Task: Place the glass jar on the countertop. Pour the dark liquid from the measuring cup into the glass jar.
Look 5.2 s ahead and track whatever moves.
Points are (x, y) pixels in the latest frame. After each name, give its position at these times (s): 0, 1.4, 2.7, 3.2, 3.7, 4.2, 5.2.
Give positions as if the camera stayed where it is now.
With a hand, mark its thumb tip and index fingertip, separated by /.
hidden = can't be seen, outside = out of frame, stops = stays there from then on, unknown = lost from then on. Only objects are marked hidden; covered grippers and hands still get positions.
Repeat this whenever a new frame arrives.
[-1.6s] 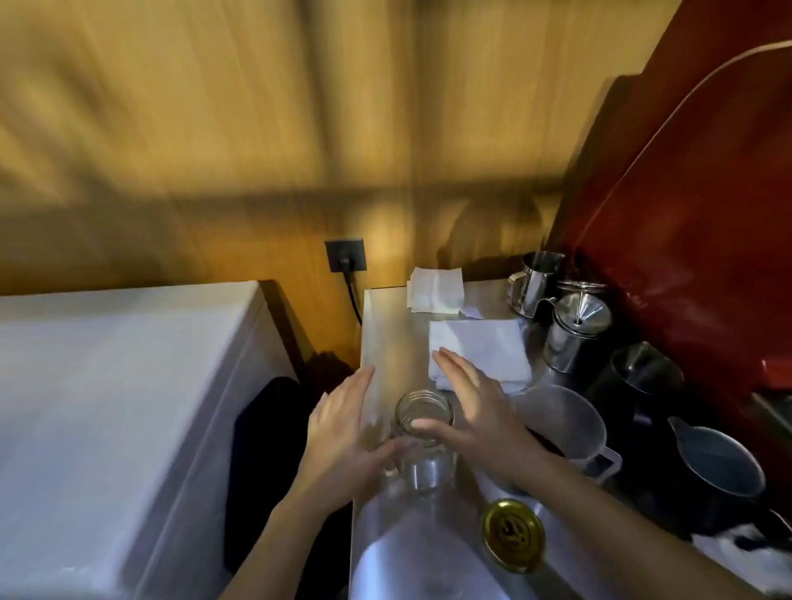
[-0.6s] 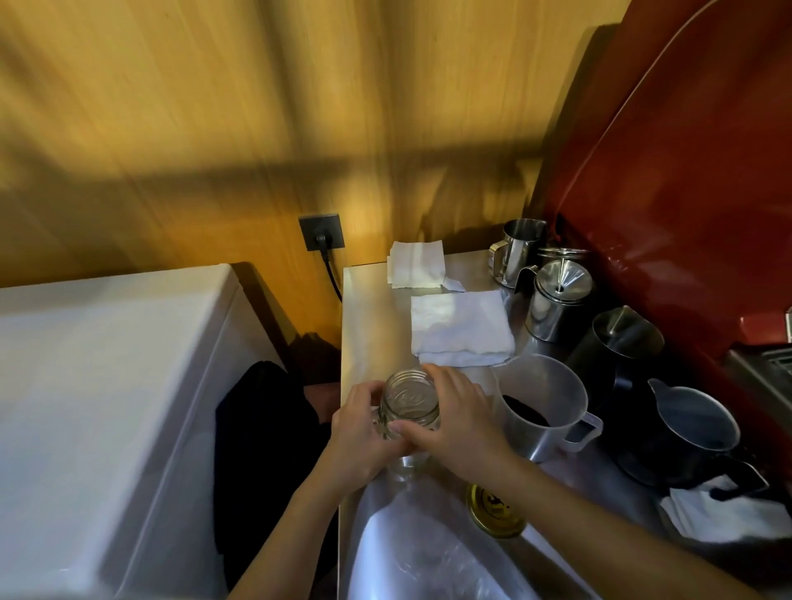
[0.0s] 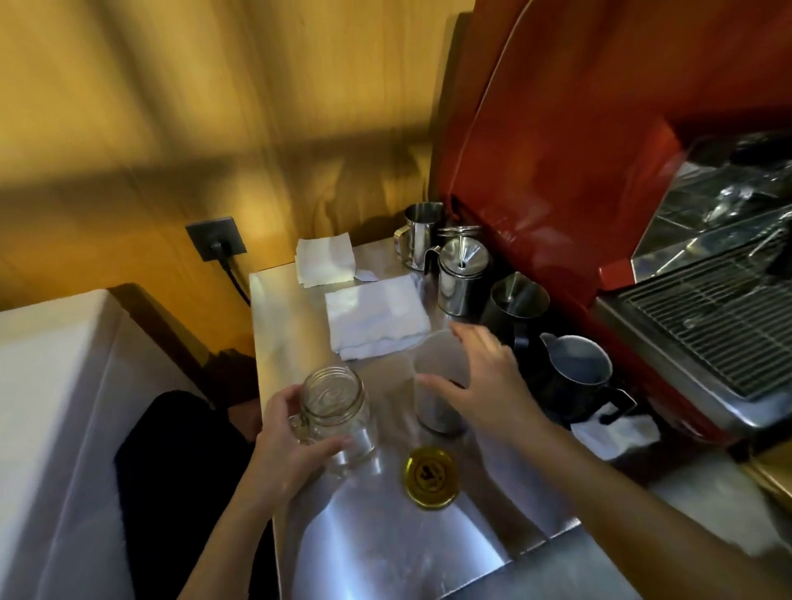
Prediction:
clear plastic measuring cup: (445, 381) (424, 356) (344, 342) (326, 352) (312, 355) (306, 358) (302, 355)
left hand: (355, 444)/(310, 388) (360, 438)/(315, 385) (367, 422)/(309, 374) (367, 423)/(309, 374) (367, 422)/(309, 372) (368, 421)/(311, 375) (368, 425)/(315, 378)
right hand: (415, 371)/(446, 318) (462, 328)/(449, 331) (321, 312)/(360, 307) (306, 333)/(344, 318) (286, 340)/(329, 323) (283, 347)/(324, 328) (287, 354)/(319, 338)

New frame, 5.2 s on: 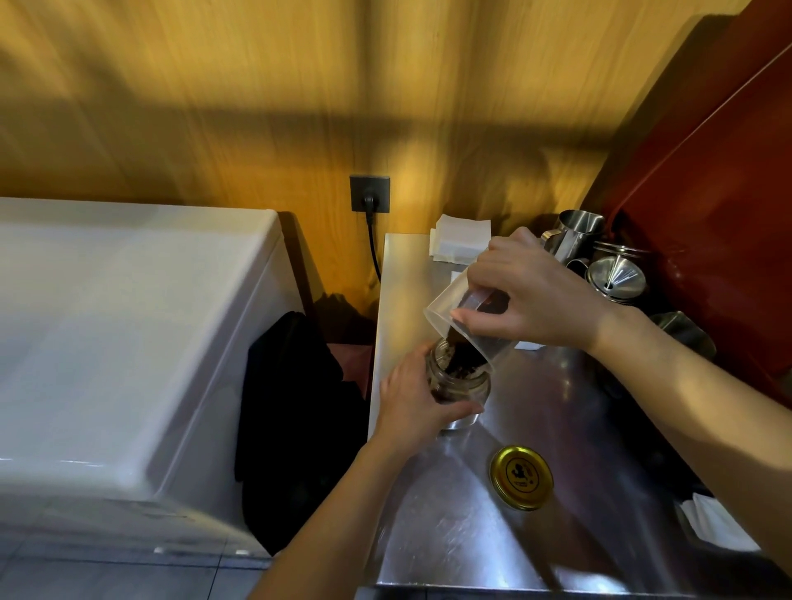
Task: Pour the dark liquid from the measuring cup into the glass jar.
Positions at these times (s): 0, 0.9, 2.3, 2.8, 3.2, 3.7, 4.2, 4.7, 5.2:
clear plastic measuring cup: (480, 312) (479, 301) (472, 297) (472, 299) (474, 296) (473, 297) (476, 298) stops
right hand: (452, 308)/(489, 303) (453, 320)/(489, 310) (449, 317)/(484, 310) (452, 319)/(488, 313) (454, 318)/(490, 311) (456, 320)/(489, 315) (459, 323)/(493, 316) (461, 331)/(490, 321) (462, 338)/(498, 326)

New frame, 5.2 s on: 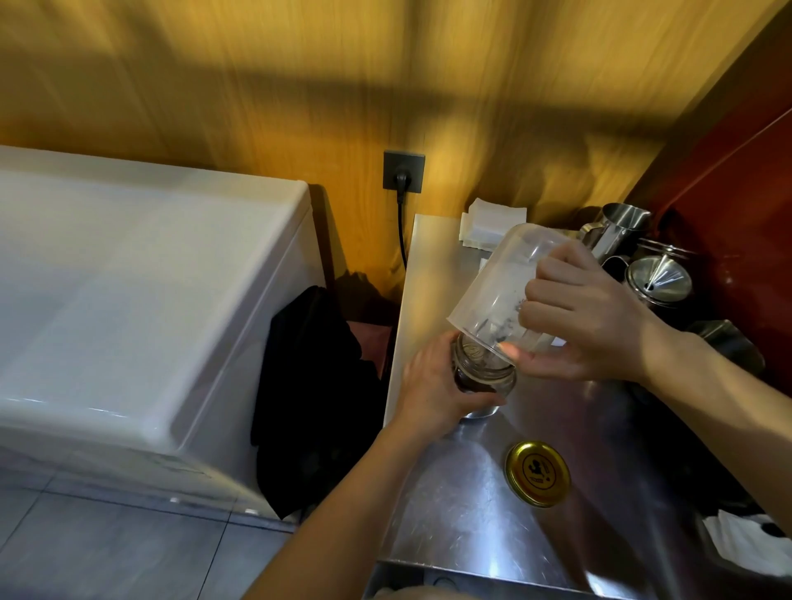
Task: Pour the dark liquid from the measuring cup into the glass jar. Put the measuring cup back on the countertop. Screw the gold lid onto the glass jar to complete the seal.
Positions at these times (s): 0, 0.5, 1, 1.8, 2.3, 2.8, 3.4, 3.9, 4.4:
clear plastic measuring cup: (515, 292) (516, 298) (512, 306) (538, 306) (589, 318) (598, 358) stops
left hand: (505, 395)/(466, 336) (507, 396)/(469, 337) (511, 393)/(471, 336) (509, 400)/(470, 337) (509, 403)/(473, 332) (509, 404)/(479, 334) (508, 409)/(469, 338) (503, 406)/(464, 339) (502, 412)/(462, 338)
right hand: (496, 326)/(535, 317) (501, 334)/(536, 323) (501, 348)/(537, 340) (512, 335)/(555, 335) (596, 314)/(614, 342) (647, 358)/(634, 375) (631, 389)/(635, 387) (521, 490)/(535, 451) (521, 486)/(536, 440)

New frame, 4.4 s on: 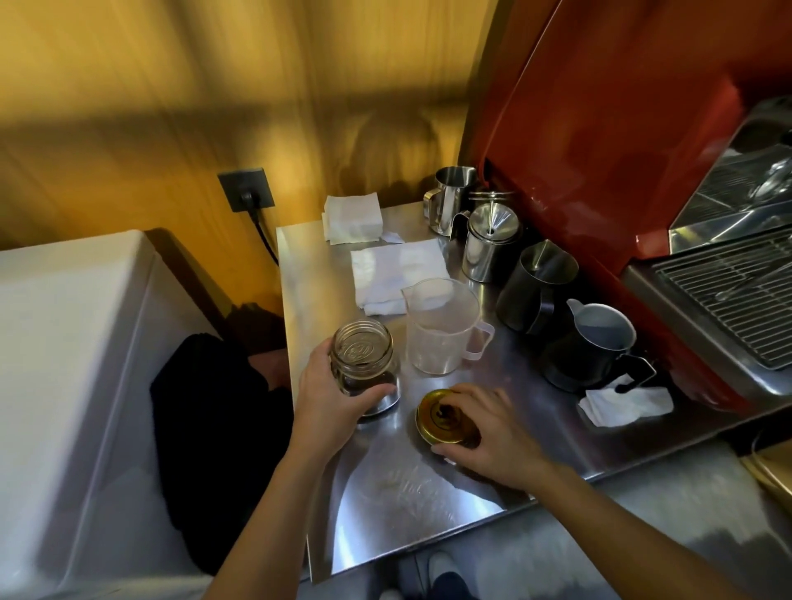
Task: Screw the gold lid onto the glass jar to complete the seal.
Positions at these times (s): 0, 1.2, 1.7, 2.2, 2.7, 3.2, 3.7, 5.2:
glass jar: (366, 369) (368, 377) (369, 380) (370, 380) (371, 384) (372, 384) (370, 385) (370, 393)
gold jar lid: (445, 418) (367, 342) (366, 347) (365, 347) (367, 352) (365, 353) (366, 352) (363, 359)
left hand: (397, 388)/(343, 335) (399, 382)/(359, 333) (400, 388)/(359, 336) (396, 384)/(352, 340) (399, 399)/(361, 344) (397, 393)/(360, 343) (398, 394)/(361, 342) (379, 413)/(365, 344)
right hand: (433, 446)/(436, 399) (363, 373)/(350, 326) (364, 377)/(342, 333) (360, 382)/(348, 337) (367, 381)/(339, 332) (362, 385)/(341, 331) (356, 381)/(351, 311) (360, 390)/(327, 341)

